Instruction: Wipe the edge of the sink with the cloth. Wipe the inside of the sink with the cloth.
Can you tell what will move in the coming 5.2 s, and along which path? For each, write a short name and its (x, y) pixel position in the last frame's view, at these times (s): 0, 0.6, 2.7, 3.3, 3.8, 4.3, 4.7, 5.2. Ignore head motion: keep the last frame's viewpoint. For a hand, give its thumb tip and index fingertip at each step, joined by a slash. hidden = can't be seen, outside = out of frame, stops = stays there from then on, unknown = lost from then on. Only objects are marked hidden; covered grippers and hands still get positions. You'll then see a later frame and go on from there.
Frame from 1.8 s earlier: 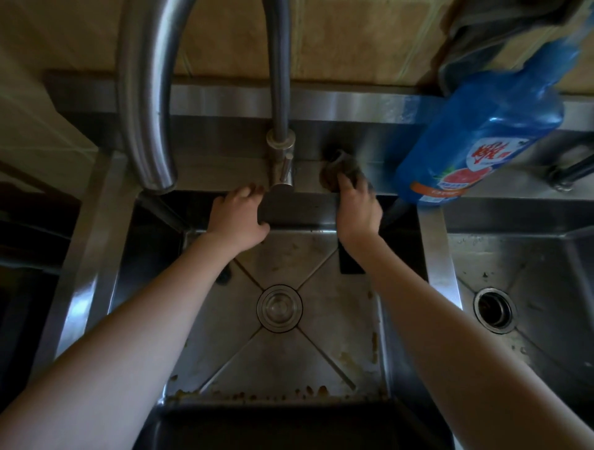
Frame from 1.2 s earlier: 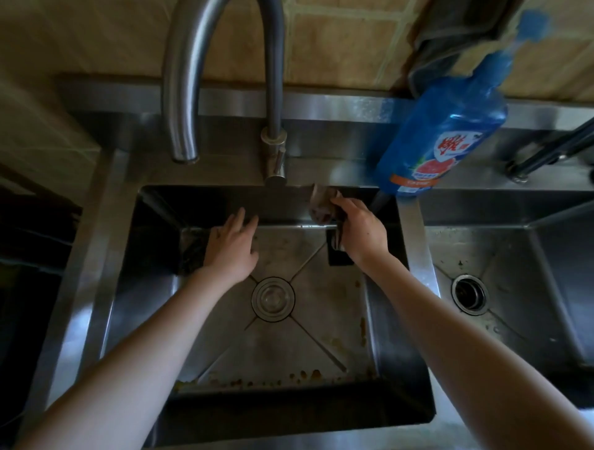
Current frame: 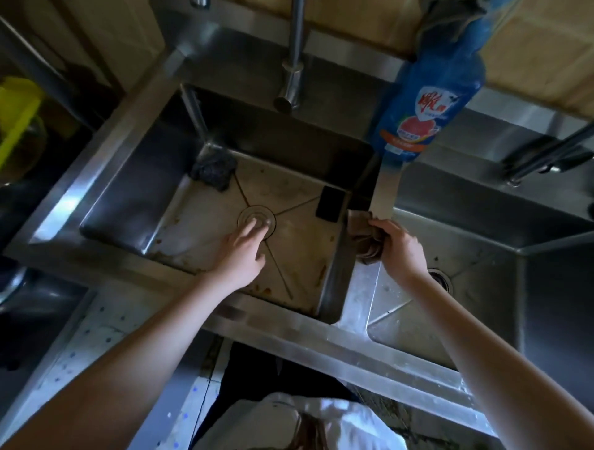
brown cloth: (364, 237) (327, 236) hidden hidden (348, 221) (326, 264) (348, 219) (312, 300)
left hand: (264, 252)/(266, 221) (252, 299)/(250, 280) (239, 303)/(238, 284) (246, 300)/(246, 285) (274, 304)/(275, 291) (287, 298)/(285, 302) (280, 300)/(279, 306) (277, 301)/(278, 305)
right hand: (389, 239)/(371, 221) (344, 225)/(322, 217) unknown

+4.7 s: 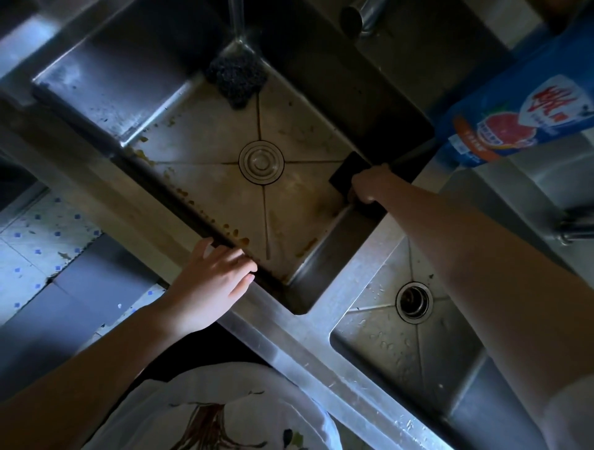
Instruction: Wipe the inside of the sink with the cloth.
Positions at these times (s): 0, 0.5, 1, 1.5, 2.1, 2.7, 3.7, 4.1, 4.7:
brown cloth: (364, 202) (287, 273) (356, 222) (296, 285) (260, 246) (207, 229) (66, 122) (58, 119) (107, 159)
left hand: (250, 271)/(247, 274) (245, 271)/(246, 272) (226, 284)/(229, 272) (209, 296)/(215, 282) (165, 254)/(174, 244) (100, 180)/(114, 172) outside/(5, 104) outside outside
right hand: (361, 190)/(362, 190) (300, 273)/(300, 271) (345, 218)/(359, 217) (298, 276)/(303, 285) (264, 237)/(265, 238) (212, 228)/(207, 215) (48, 162)/(75, 113) (47, 158)/(67, 110) (85, 198)/(113, 152)

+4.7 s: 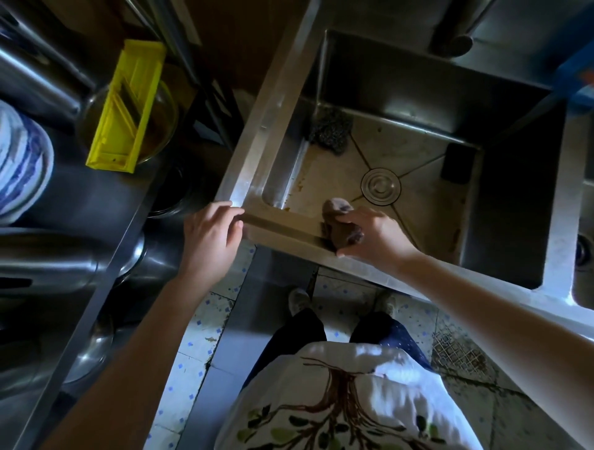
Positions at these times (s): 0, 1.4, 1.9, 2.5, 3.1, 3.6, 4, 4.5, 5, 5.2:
brown cloth: (340, 225) (458, 260) (471, 247) (450, 258) (460, 266) (406, 249) (450, 262) (417, 252) (387, 243) (339, 225)
left hand: (237, 224)/(239, 214) (337, 231)/(338, 223) (365, 232)/(365, 225) (401, 248)/(391, 250) (397, 243)/(387, 241) (353, 225)/(347, 229) (359, 222)/(352, 227) (343, 224)/(337, 229) (325, 219)/(322, 224) (322, 214)/(319, 220)
right hand: (339, 259)/(338, 218) (454, 281)/(463, 251) (475, 263)/(475, 240) (448, 259)/(448, 261) (452, 265)/(464, 274) (405, 249)/(411, 257) (447, 264)/(445, 270) (422, 258)/(413, 256) (388, 246)/(383, 248) (344, 231)/(340, 232)

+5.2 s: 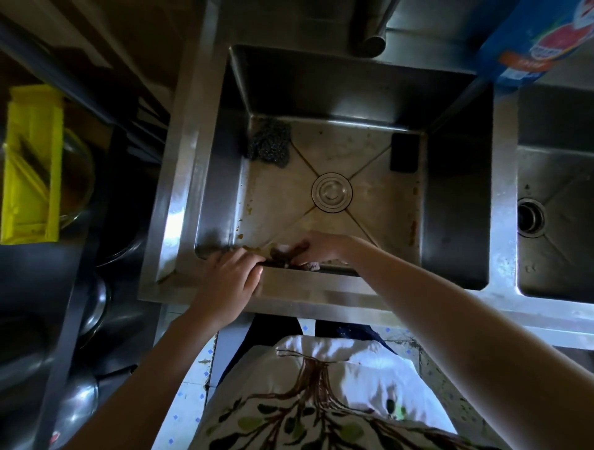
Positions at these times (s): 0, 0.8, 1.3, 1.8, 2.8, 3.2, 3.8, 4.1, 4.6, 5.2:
brown cloth: (289, 255) (409, 269) (317, 260) (252, 252) (374, 264) (403, 267) (341, 263) (295, 257) (233, 251) (227, 240)
left hand: (258, 263)/(261, 263) (337, 265)/(333, 267) (268, 263)/(270, 265) (205, 261)/(212, 262) (331, 276)/(329, 274) (349, 275)/(349, 271) (280, 267)/(282, 267) (229, 261)/(235, 260) (184, 240)/(192, 229) (179, 188)/(187, 167)
right hand: (294, 262)/(291, 260) (412, 275)/(410, 278) (318, 263)/(319, 271) (258, 256)/(258, 259) (371, 270)/(370, 275) (403, 274)/(401, 276) (345, 265)/(344, 276) (304, 258)/(291, 273) (243, 253)/(248, 257) (221, 229)/(225, 238)

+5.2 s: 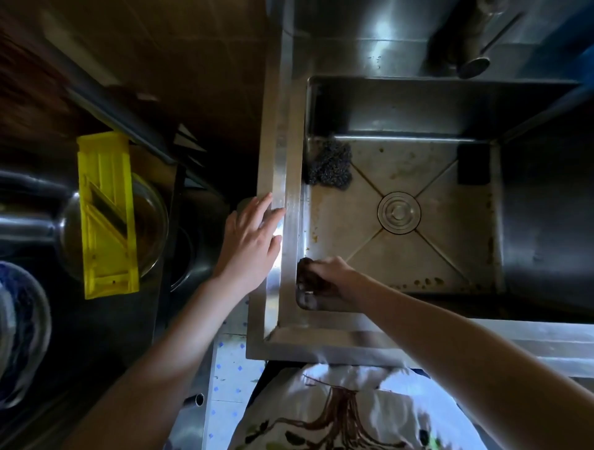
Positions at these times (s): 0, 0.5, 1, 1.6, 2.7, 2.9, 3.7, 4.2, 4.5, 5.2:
brown cloth: (309, 277) (312, 193) (309, 237) (305, 267) (309, 171) (314, 145) (314, 140) (308, 233) (315, 124) (308, 261)
left hand: (273, 236)/(278, 212) (278, 222)/(281, 195) (280, 212)/(284, 186) (280, 198)/(282, 177) (297, 131)/(297, 109) (293, 130)/(299, 109) (291, 126)/(301, 109) (290, 129)/(300, 110) (288, 128)/(300, 107) (283, 133)/(300, 109)
right hand: (303, 267)/(305, 275) (305, 179)/(306, 186) (297, 220)/(302, 227) (296, 256)/(301, 263) (303, 168)/(300, 162) (308, 144)/(308, 138) (307, 135)/(309, 129) (304, 240)/(304, 232) (309, 119)/(308, 116) (303, 268)/(302, 265)

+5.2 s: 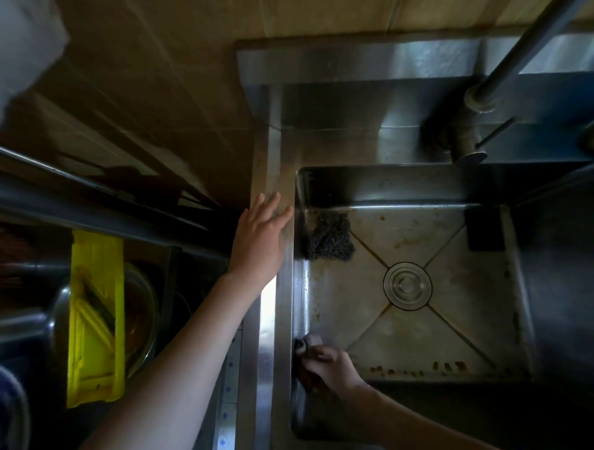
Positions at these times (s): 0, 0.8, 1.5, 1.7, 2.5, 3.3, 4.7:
brown cloth: (307, 359) (432, 207) (350, 185) (429, 187) (399, 186) (392, 187) (414, 201)
left hand: (273, 229)/(290, 202) (335, 193)/(339, 162) (335, 183)/(348, 150) (334, 187)/(347, 151) (332, 187)/(347, 152) (331, 190)/(346, 154) (341, 197)/(346, 160)
right hand: (303, 367)/(301, 365) (439, 203)/(431, 206) (353, 181)/(350, 180) (434, 183)/(437, 181) (401, 187)/(402, 188) (400, 188)/(394, 189) (418, 209)/(419, 190)

